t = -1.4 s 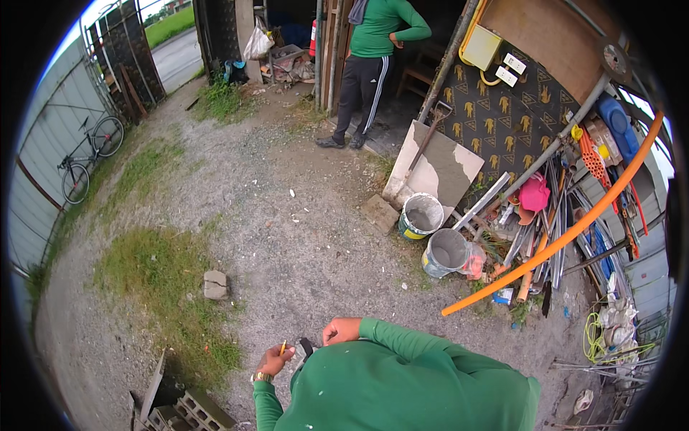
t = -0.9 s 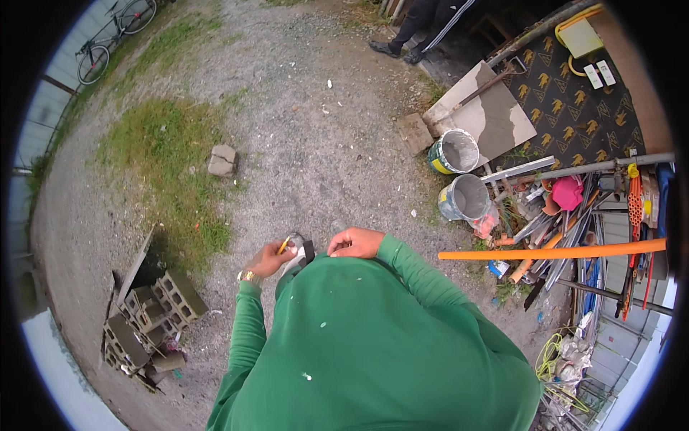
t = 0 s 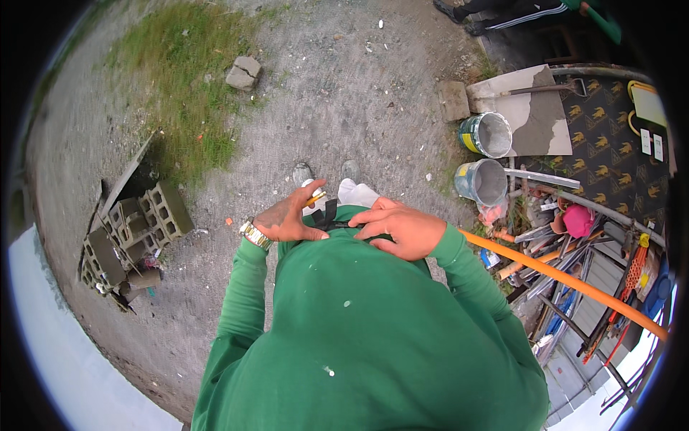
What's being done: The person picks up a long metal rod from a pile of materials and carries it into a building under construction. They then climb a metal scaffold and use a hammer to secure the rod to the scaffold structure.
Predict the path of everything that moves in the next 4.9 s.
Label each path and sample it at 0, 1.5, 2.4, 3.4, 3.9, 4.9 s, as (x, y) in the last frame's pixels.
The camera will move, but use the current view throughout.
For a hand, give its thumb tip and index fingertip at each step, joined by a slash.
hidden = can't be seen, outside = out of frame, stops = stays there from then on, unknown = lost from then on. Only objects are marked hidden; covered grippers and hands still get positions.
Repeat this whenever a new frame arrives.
yellow pencil: (315, 198) (366, 127) hidden hidden hidden (295, 128)
left hand: (326, 239)/(323, 181) (363, 140)/(363, 139) (302, 116)/(293, 122) (306, 119)/(299, 121) (298, 130)/(290, 131) (304, 133)/(294, 135)
right hand: (381, 245)/(365, 242) (399, 147)/(389, 142) unknown

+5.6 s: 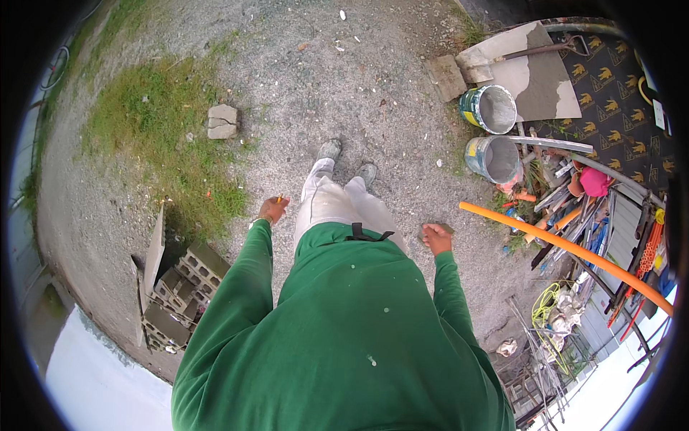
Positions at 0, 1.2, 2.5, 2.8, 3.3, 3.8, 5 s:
yellow pencil: (280, 198) (392, 267) (487, 294) (473, 293) (503, 301) (523, 307) (557, 280)
left hand: (289, 198)/(285, 204) (389, 282)/(385, 275) (485, 300)/(483, 291) (470, 298)/(467, 293) (486, 313)/(482, 310) (522, 310)/(521, 307) (557, 283)/(555, 281)
right hand: (426, 227)/(424, 226) (396, 319)/(397, 316) (403, 334)/(398, 331) (431, 351)/(429, 349) (465, 351)/(462, 350) (484, 345)/(482, 344) (540, 313)/(539, 314)

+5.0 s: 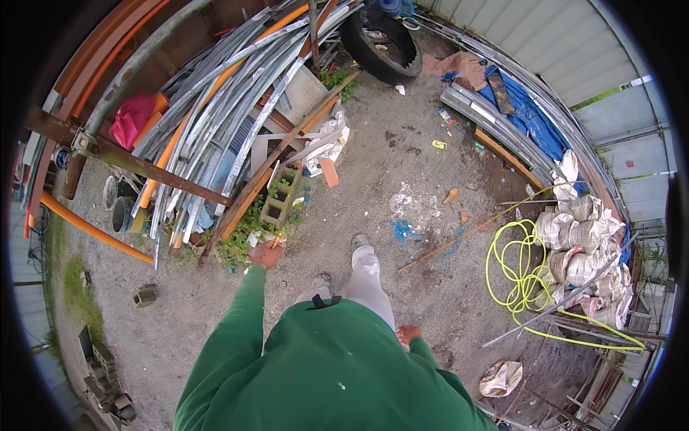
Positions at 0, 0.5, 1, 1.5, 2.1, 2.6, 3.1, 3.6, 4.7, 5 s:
long silver metal rod: (269, 108) (269, 108) (269, 108) (269, 108) (275, 125) (238, 168) (192, 259) (157, 311) (135, 414) (138, 414)
yellow pencil: (276, 241) (287, 294) (308, 354) (269, 390) (246, 396) (195, 394) (158, 388) (151, 384) hidden hidden
left hand: (279, 246)/(277, 247) (293, 293)/(293, 303) (311, 351)/(314, 353) (269, 387)/(275, 388) (247, 393)/(251, 396) (215, 394)/(219, 395) (160, 387)/(163, 389) (156, 391)/(150, 386) unknown
right hand: (400, 324)/(397, 328) (431, 237)/(431, 242) (367, 221)/(373, 223) (225, 234)/(235, 239) (220, 207)/(227, 209) (189, 274)/(196, 277) (169, 357)/(177, 361) (152, 409)/(160, 409) (132, 403)/(132, 401) outside

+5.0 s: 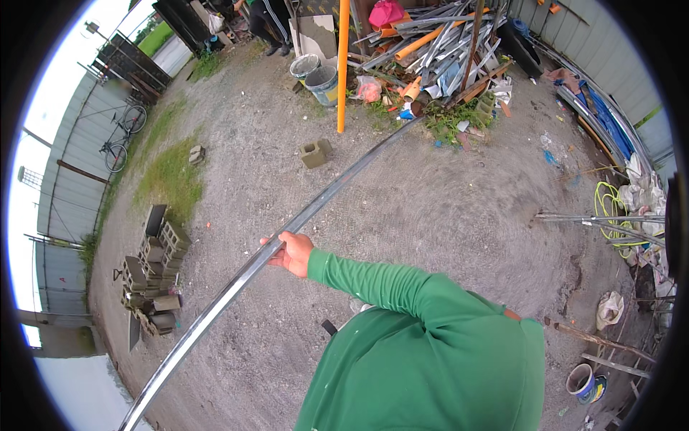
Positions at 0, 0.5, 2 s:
long silver metal rod: (274, 246) (263, 274) (306, 263)
right hand: (284, 235)/(275, 237) (279, 261)/(270, 262) (342, 193)/(349, 201)

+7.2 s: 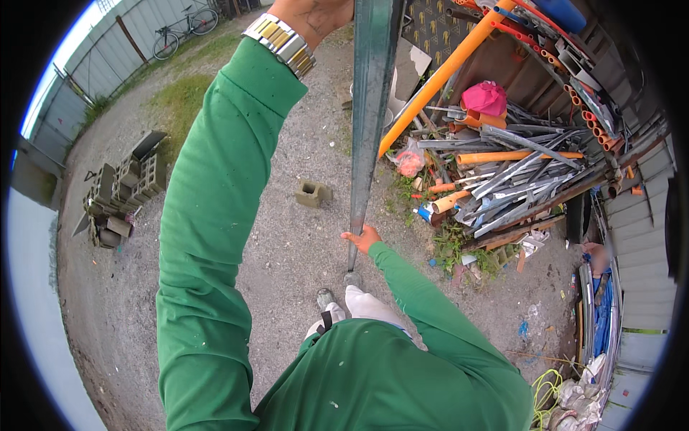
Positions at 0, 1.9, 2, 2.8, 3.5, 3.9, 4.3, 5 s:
long silver metal rod: (369, 108) (333, 146) (345, 143) (322, 145) (241, 179) (187, 256) (163, 280) (67, 333)
yellow pencil: hidden hidden hidden (295, 158) (230, 192) (107, 265) (86, 319) (88, 330)
left hand: outside outside outside (304, 152)/(316, 153) (227, 177)/(254, 178) (110, 249)/(133, 252) (79, 305)/(102, 301) (79, 326)/(90, 314)
right hand: (345, 236)/(352, 229) (343, 230)/(344, 223) (350, 222)/(351, 219) (340, 217)/(342, 213) (384, 290)/(387, 291) (416, 323)/(417, 327) (394, 267)/(395, 271) (327, 234)/(330, 239)

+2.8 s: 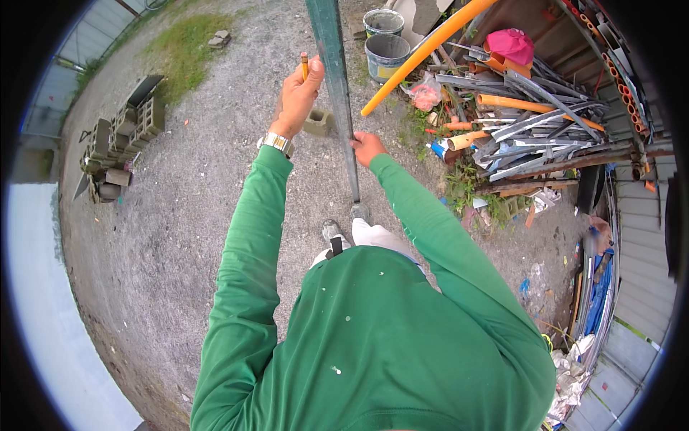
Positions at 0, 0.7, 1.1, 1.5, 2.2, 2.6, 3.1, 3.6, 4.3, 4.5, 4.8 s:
long silver metal rod: (334, 65) (241, 93) (177, 187) (152, 219) (64, 302) (44, 267) (35, 161) (78, 117) (119, 75) (127, 75) (126, 64)
yellow pencil: (305, 69) (226, 108) (84, 213) (69, 282) (84, 293) (82, 245) (74, 166) (85, 124) (124, 83) (130, 83) (127, 72)
left hand: (317, 61)/(330, 65) (224, 91)/(256, 92) (88, 193)/(113, 191) (63, 268)/(84, 256) (75, 291)/(85, 275) (75, 242)/(86, 233) (71, 158)/(85, 160) (83, 116)/(95, 118) (124, 77)/(130, 84) (131, 76)/(136, 82) (128, 67)/(133, 70)
right hand: (352, 141)/(354, 138) (394, 225)/(397, 226) (424, 263)/(424, 267) (406, 201)/(406, 205) (335, 163)/(338, 167) (278, 113)/(282, 117) (254, 87)/(259, 89) (275, 80)/(279, 85) (243, 37)/(247, 41) (227, 24)/(231, 27) (220, 20)/(223, 22)

